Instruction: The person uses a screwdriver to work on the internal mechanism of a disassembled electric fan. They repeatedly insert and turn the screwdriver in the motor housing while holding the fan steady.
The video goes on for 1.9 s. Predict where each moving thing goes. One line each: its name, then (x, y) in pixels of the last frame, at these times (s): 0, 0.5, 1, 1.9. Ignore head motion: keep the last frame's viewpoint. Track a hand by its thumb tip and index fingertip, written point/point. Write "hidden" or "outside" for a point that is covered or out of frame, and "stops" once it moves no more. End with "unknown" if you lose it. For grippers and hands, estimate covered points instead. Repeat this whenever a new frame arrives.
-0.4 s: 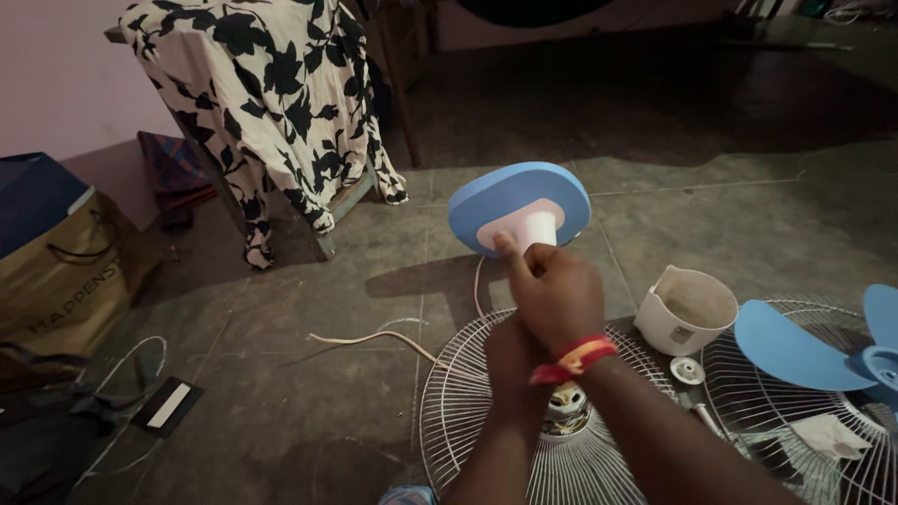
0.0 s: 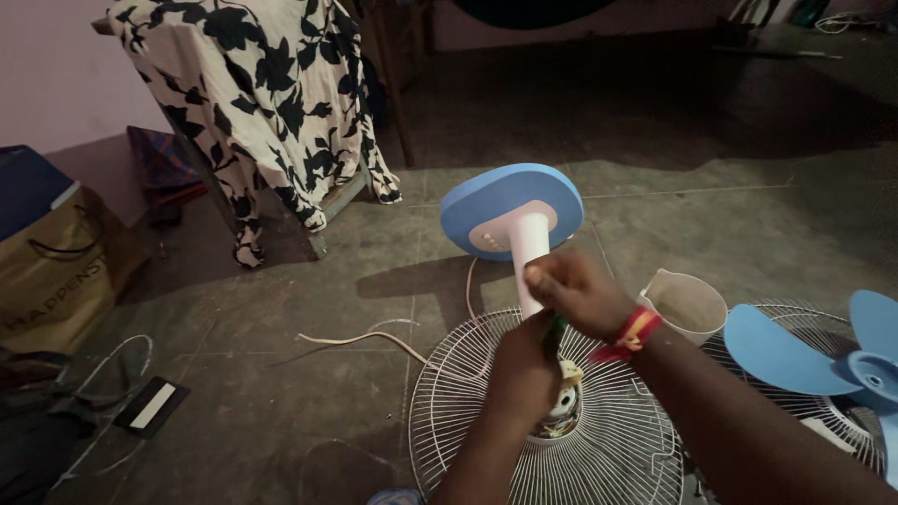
green-handled screwdriver: (556, 331) (556, 304) (552, 308) (544, 335)
left hand: (564, 333)/(565, 320) (551, 341)/(545, 324) (542, 345)/(543, 325) (554, 353)/(556, 322)
right hand: (533, 273)/(553, 303) (529, 290)/(544, 286) (542, 306)/(556, 278) (548, 320)/(532, 293)

